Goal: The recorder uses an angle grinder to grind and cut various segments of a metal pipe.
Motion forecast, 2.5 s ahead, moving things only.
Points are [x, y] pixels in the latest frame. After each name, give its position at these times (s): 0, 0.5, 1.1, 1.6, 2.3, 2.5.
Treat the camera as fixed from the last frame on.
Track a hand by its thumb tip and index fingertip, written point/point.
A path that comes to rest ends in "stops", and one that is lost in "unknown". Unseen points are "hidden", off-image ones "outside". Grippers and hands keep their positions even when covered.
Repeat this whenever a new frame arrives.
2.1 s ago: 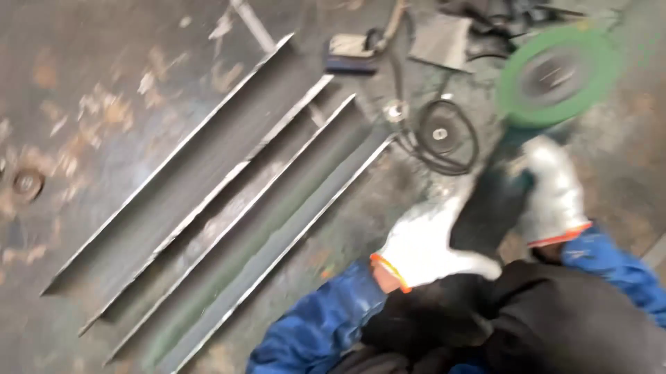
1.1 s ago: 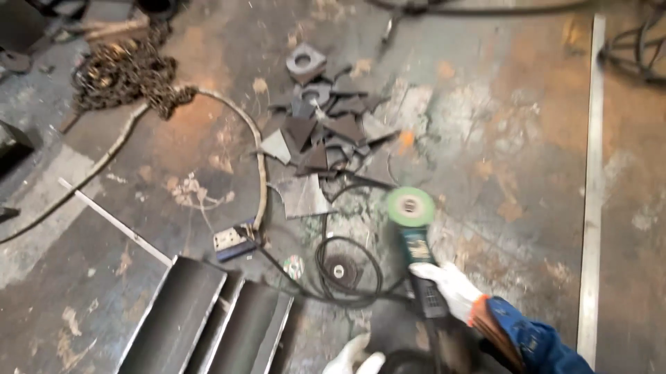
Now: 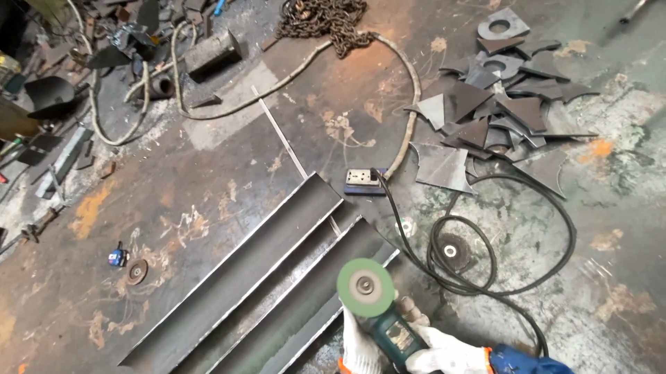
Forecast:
teal angle grinder: [393, 335] [375, 363] outside outside outside outside
thin green cutting disc: [365, 287] [345, 322] [407, 353] [419, 340] [412, 345] [419, 337]
round metal lock nut: [365, 285] [346, 321] [408, 352] [420, 340] hidden hidden
black power cord: [473, 280] [473, 280] [519, 312] [527, 307] [564, 285] [539, 259]
left hand: [343, 299]/[387, 287] [333, 336]/[368, 333] [381, 353]/[421, 353] [384, 337]/[425, 339] [383, 346]/[423, 346] [384, 339]/[419, 339]
right hand: [416, 365]/[398, 332] [456, 369]/[451, 358] [517, 315]/[513, 286] [559, 302]/[572, 292] [577, 333]/[584, 320] [539, 328]/[541, 304]

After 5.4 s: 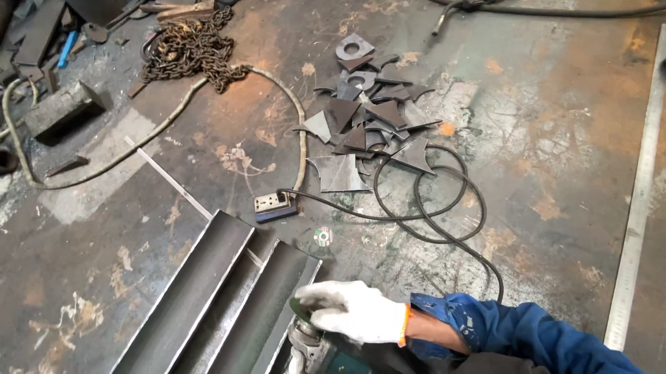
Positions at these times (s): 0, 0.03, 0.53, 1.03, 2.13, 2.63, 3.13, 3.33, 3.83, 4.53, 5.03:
teal angle grinder: hidden hidden hidden outside outside [444, 372] [411, 353] stops
thin green cutting disc: [301, 309] [303, 309] [322, 322] [328, 338] [461, 308] stops
dark grinding disc with green back: [432, 368] [432, 368] [432, 368] [432, 368] [432, 368] outside outside outside outside outside outside
round metal lock nut: hidden hidden hidden hidden [383, 327] [383, 327] [383, 327] [395, 321] [401, 331] [412, 348] [414, 348]
right hand: [319, 324]/[302, 300] [319, 326]/[304, 301] [331, 327]/[318, 310] [350, 360]/[337, 337] outside outside/[490, 365] [414, 326]/[410, 314] [410, 323]/[397, 314] [433, 326]/[431, 308] [424, 362]/[421, 343] [424, 359]/[424, 339]

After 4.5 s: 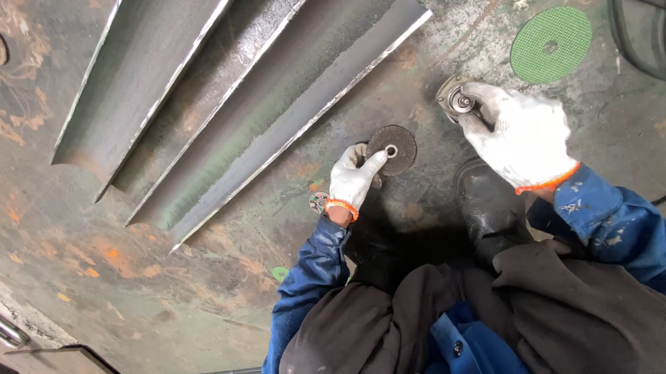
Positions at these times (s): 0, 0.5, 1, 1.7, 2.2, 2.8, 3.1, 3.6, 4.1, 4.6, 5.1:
dark grinding disc with green back: [391, 151] [393, 151] [444, 117] [458, 102] [451, 94] [454, 100] stops
round metal lock nut: [463, 102] [466, 102] [481, 103] [507, 104] [479, 104] [449, 104] stops
left hand: [382, 154]/[377, 150] [384, 155]/[377, 152] [410, 128]/[414, 121] [434, 110]/[431, 109] stops
right hand: [463, 118]/[469, 90] [465, 115]/[474, 84] [519, 120]/[521, 102] [519, 101]/[528, 93] [454, 106]/[456, 93] [456, 123]/[459, 97] [455, 125]/[456, 98] [450, 124]/[456, 94] [450, 125]/[458, 96] [453, 128]/[469, 103] [450, 120]/[458, 96]

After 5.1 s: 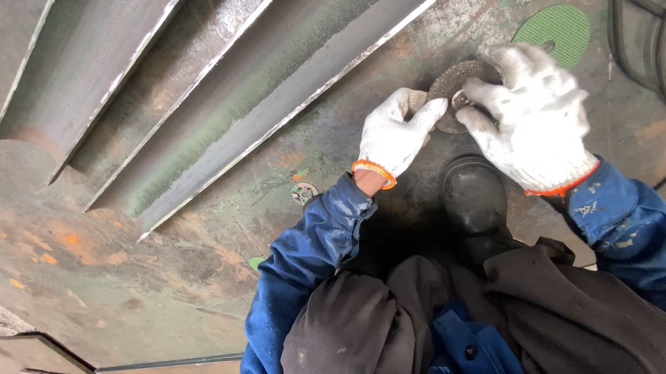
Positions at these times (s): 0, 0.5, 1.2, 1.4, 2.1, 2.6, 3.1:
steel half-pipe segment: [259, 100] [259, 100] [259, 100] [259, 100] [233, 104] [246, 86] [258, 105]
left hand: [443, 103]/[434, 106] [441, 105]/[432, 107] [449, 103]/[444, 99] [449, 100]/[444, 97] [264, 157]/[230, 140] [237, 140]/[211, 126] [264, 153]/[240, 143]
right hand: [460, 115]/[473, 90] [456, 112]/[476, 89] [466, 97]/[484, 87] [471, 99]/[484, 90] [471, 142]/[508, 107] [457, 150]/[496, 117] [457, 145]/[501, 105]

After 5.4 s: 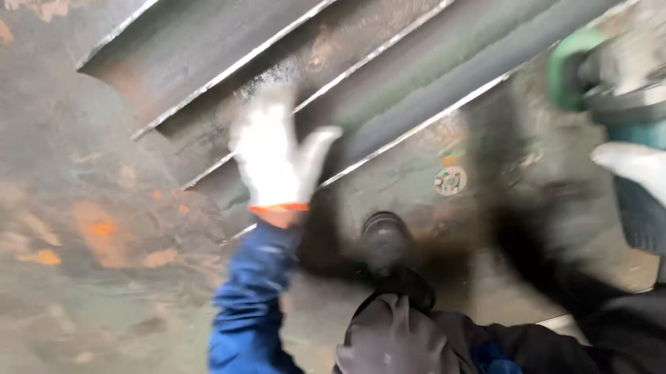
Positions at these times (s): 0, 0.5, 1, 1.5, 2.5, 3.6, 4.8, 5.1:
teal angle grinder: [637, 125] [485, 153] [488, 134] [586, 74] [663, 14] outside outside outside
dark grinding disc with green back: [578, 71] [442, 115] [454, 97] [546, 39] outside outside [636, 12] outside
steel half-pipe segment: [401, 99] [429, 83] [423, 68] [428, 56] [445, 35] [455, 33] [450, 30] [458, 23]
left hand: [342, 132]/[304, 86] [296, 124]/[284, 107] [293, 113]/[280, 102] [284, 114]/[281, 100] [280, 107]/[283, 90] [285, 104]/[283, 87] [289, 108]/[287, 88] [295, 99]/[293, 80]
right hand: [618, 150]/[612, 141] [480, 181]/[510, 127] [481, 162]/[513, 111] [561, 111]/[620, 80] [618, 46]/outside outside outside outside

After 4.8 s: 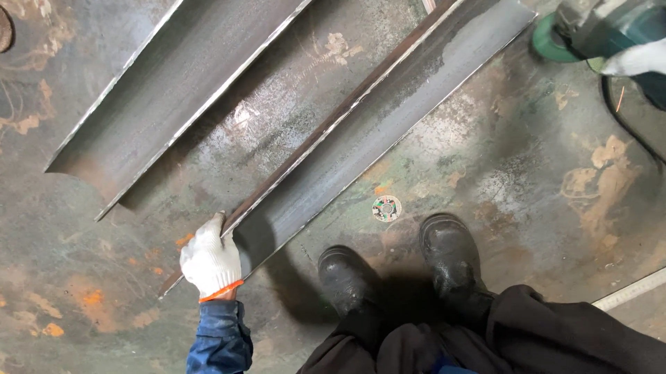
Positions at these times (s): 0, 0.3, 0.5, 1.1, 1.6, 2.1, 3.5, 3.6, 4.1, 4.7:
teal angle grinder: [626, 29] [621, 32] [559, 83] [437, 196] [478, 174] [474, 176] [426, 63] [474, 21] [445, 55] outside
dark grinding disc with green back: [557, 37] [551, 25] [499, 62] [393, 168] [436, 129] [425, 141] [359, 45] [408, 16] [389, 25] outside
steel half-pipe segment: [359, 130] [364, 123] [362, 127] [343, 151] [343, 148] [342, 144] [339, 132] [342, 129] [354, 114] [356, 101]
left hand: [228, 231]/[221, 214] [231, 221]/[226, 204] [231, 220]/[227, 205] [240, 218]/[224, 215] [247, 208]/[224, 206] [244, 212]/[219, 203] [241, 214]/[218, 205] [243, 212]/[219, 202] [242, 207]/[216, 200] [239, 203]/[213, 199]
right hand: [623, 59]/[633, 65] [590, 72]/[611, 48] [530, 123]/[584, 83] [434, 223]/[456, 171] [462, 199]/[512, 165] [452, 208]/[492, 157] [411, 111]/[450, 44] [446, 77]/[494, 17] [441, 100]/[484, 19] [504, 32]/outside

